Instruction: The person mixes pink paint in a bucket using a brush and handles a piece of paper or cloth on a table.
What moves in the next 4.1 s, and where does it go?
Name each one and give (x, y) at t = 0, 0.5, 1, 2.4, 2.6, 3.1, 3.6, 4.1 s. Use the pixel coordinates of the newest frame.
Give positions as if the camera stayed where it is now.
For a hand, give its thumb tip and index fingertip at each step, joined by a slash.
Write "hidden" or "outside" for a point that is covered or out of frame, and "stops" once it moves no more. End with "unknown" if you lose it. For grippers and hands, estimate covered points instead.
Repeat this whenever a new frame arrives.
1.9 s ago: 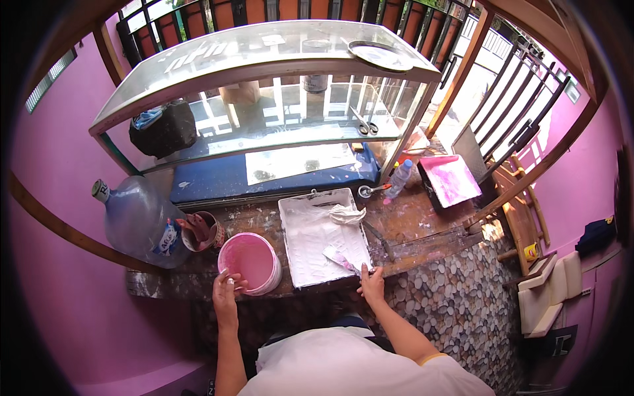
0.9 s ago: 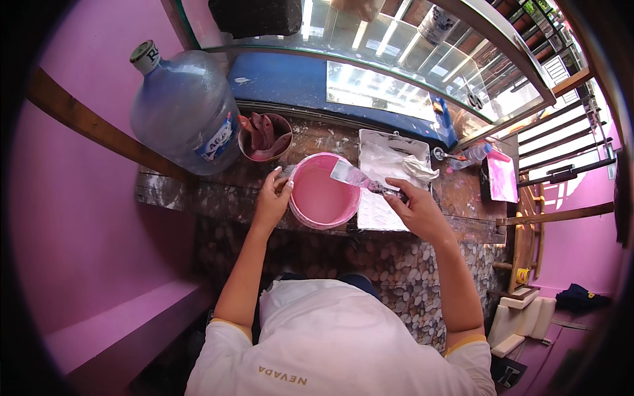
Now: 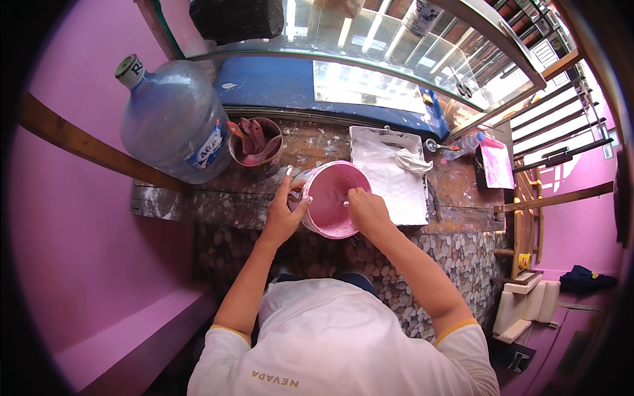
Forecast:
paint-stained putty knife: (346, 198) (342, 204) (337, 214) (330, 209) (341, 193) (331, 217) (344, 206) (335, 193)
right hand: (348, 204)/(353, 200) (348, 210)/(351, 206) (346, 217)/(348, 215) (331, 214)/(338, 210) (342, 202)/(346, 199) (340, 221)/(344, 216) (345, 213)/(349, 211) (339, 205)/(345, 198)

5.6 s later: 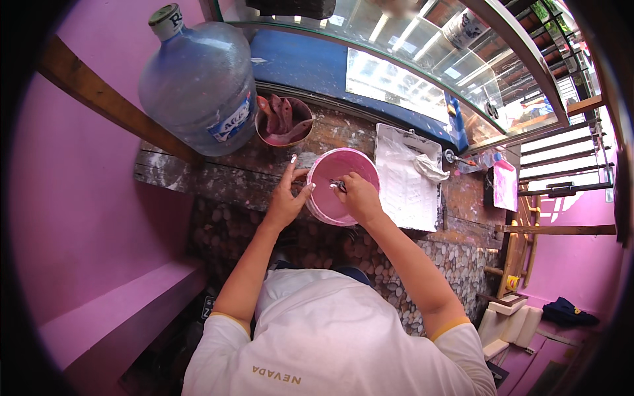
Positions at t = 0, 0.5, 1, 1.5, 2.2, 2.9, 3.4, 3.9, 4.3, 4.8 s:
paint-stained putty knife: (338, 185) (343, 180) (349, 183) (350, 191) (362, 185) stops
left hand: (314, 186)/(296, 156) (314, 186)/(295, 155) (314, 186)/(295, 156) (313, 187)/(294, 159) (261, 235)/(250, 223) unknown
right hand: (334, 189)/(341, 183) (341, 184)/(347, 179) (346, 189)/(351, 183) (352, 195)/(366, 185) (279, 141)/(279, 143) (282, 141)/(283, 143) (283, 143)/(286, 144) stops

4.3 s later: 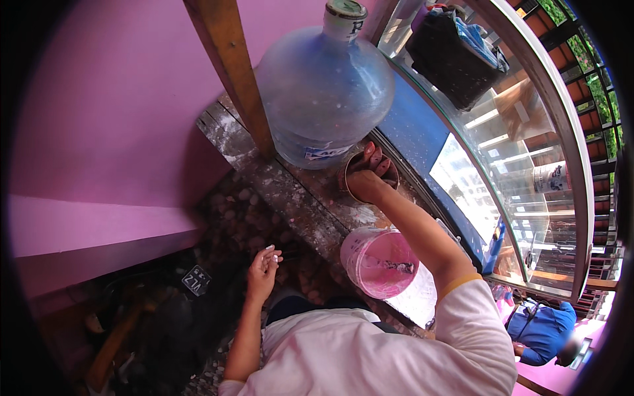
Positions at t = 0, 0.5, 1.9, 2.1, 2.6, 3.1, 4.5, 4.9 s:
left hand: (276, 256)/(275, 246) (279, 257)/(279, 247) (344, 181)/(340, 178) (335, 180)/(330, 176) (339, 179)/(332, 178) (357, 174)/(358, 173) (376, 172)/(377, 173) (375, 168)/(385, 172)
right hand: (352, 187)/(352, 185) (351, 187)/(352, 189) (382, 176)/(388, 171) (390, 179)/(393, 178) (390, 174)/(389, 175) (354, 188)/(354, 186) (382, 163)/(371, 166) (371, 168)/(366, 167)

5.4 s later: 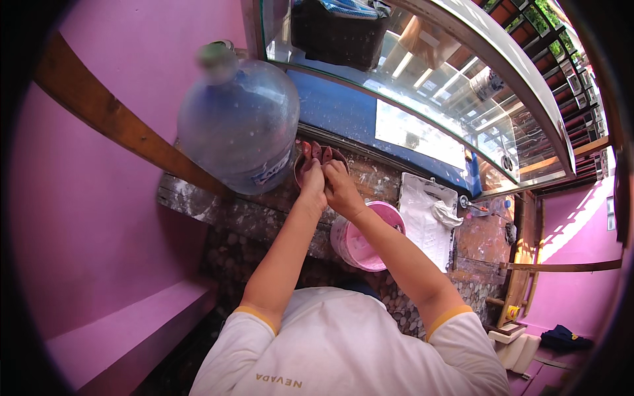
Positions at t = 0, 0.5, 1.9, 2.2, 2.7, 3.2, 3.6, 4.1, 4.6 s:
left hand: (325, 157)/(340, 160) (318, 155)/(321, 163) (310, 172)/(311, 178) (311, 162)/(317, 167) (335, 174)/(326, 147) (339, 194)/(323, 159) (343, 187)/(324, 149) (338, 193)/(327, 160) (330, 152)/(324, 157)
right hand: (328, 184)/(327, 174) (334, 171)/(328, 168) (309, 188)/(311, 185) (318, 160)/(317, 169) (315, 168)/(319, 172) (318, 164)/(321, 168) (328, 152)/(317, 165) (328, 150)/(319, 161) (320, 182)/(319, 165)

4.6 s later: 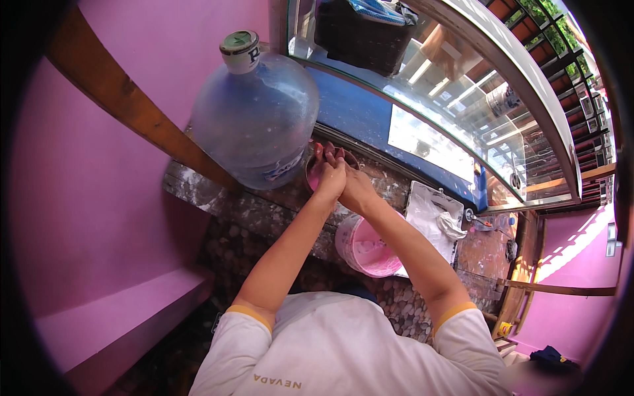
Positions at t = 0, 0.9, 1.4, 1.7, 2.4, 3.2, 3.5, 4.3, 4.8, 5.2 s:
left hand: (341, 154)/(335, 158) (319, 172)/(319, 169) (321, 156)/(332, 149) (315, 164)/(328, 153) (339, 156)/(343, 155) (332, 154)/(330, 158) (340, 160)/(318, 148) (341, 189)/(338, 158) (341, 194)/(340, 165) (316, 163)/(346, 162)
right hand: (329, 183)/(329, 165) (312, 193)/(315, 193) (328, 165)/(319, 164) (315, 166)/(319, 162) (329, 182)/(329, 165) (342, 181)/(335, 163) (339, 167)/(334, 163) (330, 165)/(328, 164) (329, 145)/(321, 155) (336, 160)/(337, 151)

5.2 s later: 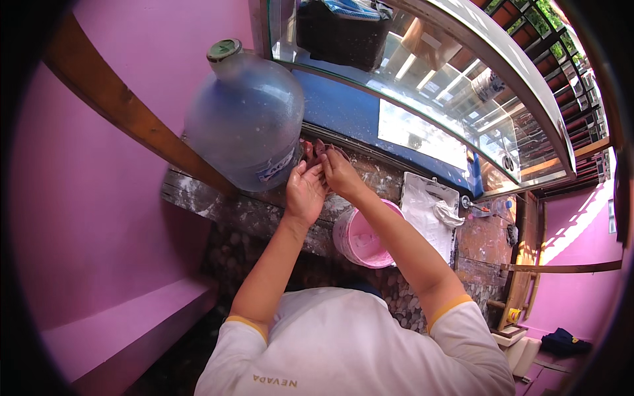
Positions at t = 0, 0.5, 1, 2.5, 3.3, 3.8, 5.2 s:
paint-stained putty knife: (365, 239) (365, 239) (365, 239) (363, 220) (366, 238) (364, 215) (351, 232)
left hand: (302, 161)/(331, 157) (326, 212)/(323, 215) (331, 228)/(330, 229) (341, 225)/(337, 217) (349, 226)/(348, 216) (346, 222)/(345, 210) (339, 228)/(338, 215)
right hand: (322, 157)/(322, 148) (387, 222)/(389, 218) (390, 227)/(389, 224) (375, 226)/(371, 216) (384, 245)/(381, 237) (383, 232)/(381, 223) (370, 249)/(372, 246)

